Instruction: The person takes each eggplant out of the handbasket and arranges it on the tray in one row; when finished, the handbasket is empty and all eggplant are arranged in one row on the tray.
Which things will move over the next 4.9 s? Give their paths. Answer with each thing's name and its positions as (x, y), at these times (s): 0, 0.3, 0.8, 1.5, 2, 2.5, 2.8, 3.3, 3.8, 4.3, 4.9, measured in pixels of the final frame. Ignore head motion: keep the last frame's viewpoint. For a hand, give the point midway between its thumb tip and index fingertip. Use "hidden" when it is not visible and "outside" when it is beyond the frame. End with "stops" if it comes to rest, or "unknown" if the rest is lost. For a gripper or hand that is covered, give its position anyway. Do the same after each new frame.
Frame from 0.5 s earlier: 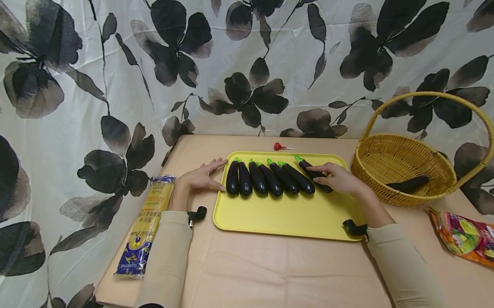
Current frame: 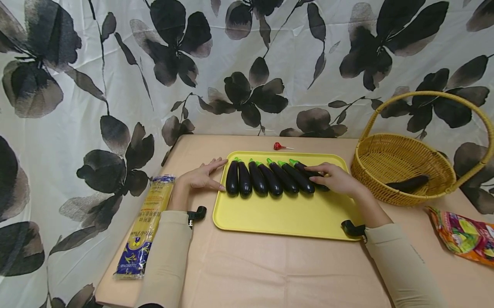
long dark purple eggplant: (408, 184) (408, 184) (408, 184) (408, 184) (408, 184) (408, 184) (408, 184) (408, 184) (402, 180) (393, 172) (387, 167)
right hand: (308, 174) (307, 174) (308, 173) (321, 159) (344, 150) (373, 153) (387, 161) (400, 172) (399, 172) (390, 166) (386, 164)

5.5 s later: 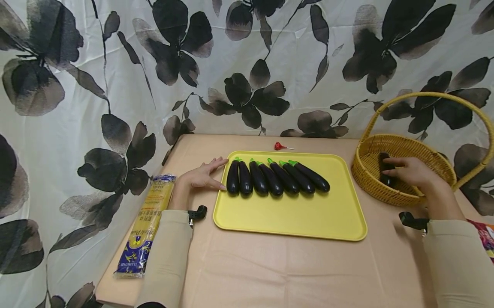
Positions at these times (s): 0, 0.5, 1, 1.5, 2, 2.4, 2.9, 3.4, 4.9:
long dark purple eggplant: (386, 170) (384, 168) (389, 161) (387, 158) (359, 162) (334, 171) (320, 179) (317, 187) (312, 192)
right hand: (385, 166) (384, 165) (389, 155) (387, 151) (368, 161) (346, 168) (329, 176) (323, 182) (319, 186)

